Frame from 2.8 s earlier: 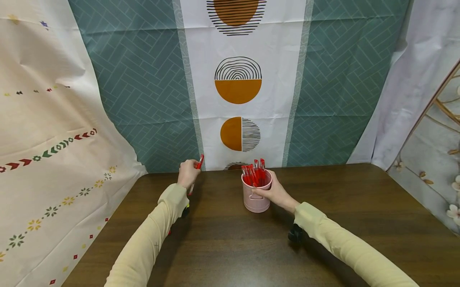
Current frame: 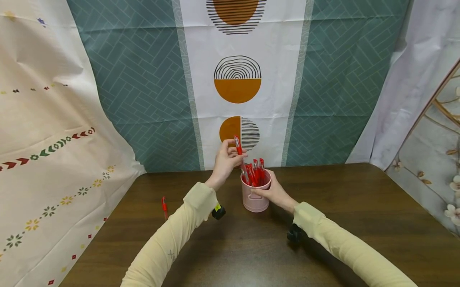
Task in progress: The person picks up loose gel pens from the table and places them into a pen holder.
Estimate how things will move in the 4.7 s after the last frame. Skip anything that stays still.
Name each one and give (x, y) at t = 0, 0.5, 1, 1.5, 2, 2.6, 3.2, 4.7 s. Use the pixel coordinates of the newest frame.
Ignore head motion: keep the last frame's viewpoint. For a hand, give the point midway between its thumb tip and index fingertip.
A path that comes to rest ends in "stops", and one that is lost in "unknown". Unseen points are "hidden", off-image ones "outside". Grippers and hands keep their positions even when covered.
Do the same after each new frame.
red gel pen: (242, 159) (242, 162) (244, 167) (242, 170) (242, 173) (244, 174) (245, 175) hidden
left hand: (239, 148) (239, 149) (239, 152) (237, 156) (238, 162) (240, 169) (239, 172) (220, 168)

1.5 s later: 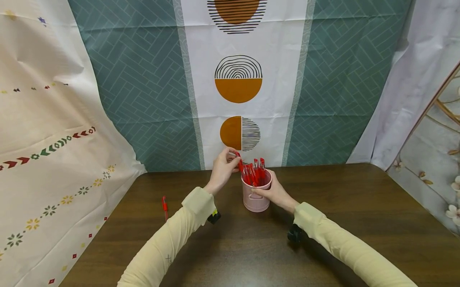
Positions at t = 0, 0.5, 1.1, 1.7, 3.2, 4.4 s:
left hand: (238, 156) (239, 162) (240, 169) (240, 172) (220, 168) (179, 182)

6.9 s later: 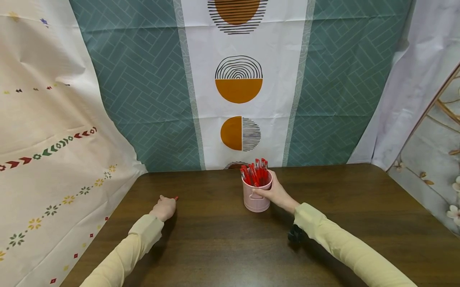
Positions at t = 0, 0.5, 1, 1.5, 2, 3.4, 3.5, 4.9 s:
red gel pen: (167, 204) (165, 203) (164, 201) (164, 200) (165, 195) (199, 181) (200, 183) (229, 173)
left hand: (163, 204) (169, 204) (169, 198) (173, 194) (174, 188) (202, 169) (203, 168) (228, 156)

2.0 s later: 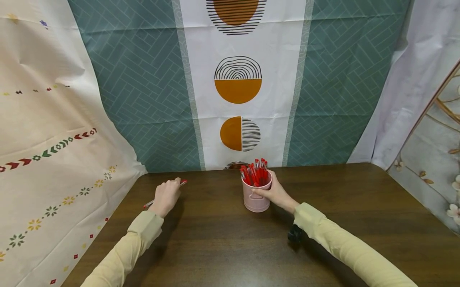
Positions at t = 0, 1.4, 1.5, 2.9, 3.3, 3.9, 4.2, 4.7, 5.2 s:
red gel pen: (165, 195) (198, 181) (200, 182) (230, 172) (234, 168) (238, 163) (240, 164) (245, 167) (248, 168)
left hand: (173, 188) (201, 170) (203, 169) (227, 156) (231, 152) (234, 148) (237, 150) (243, 153) (248, 153)

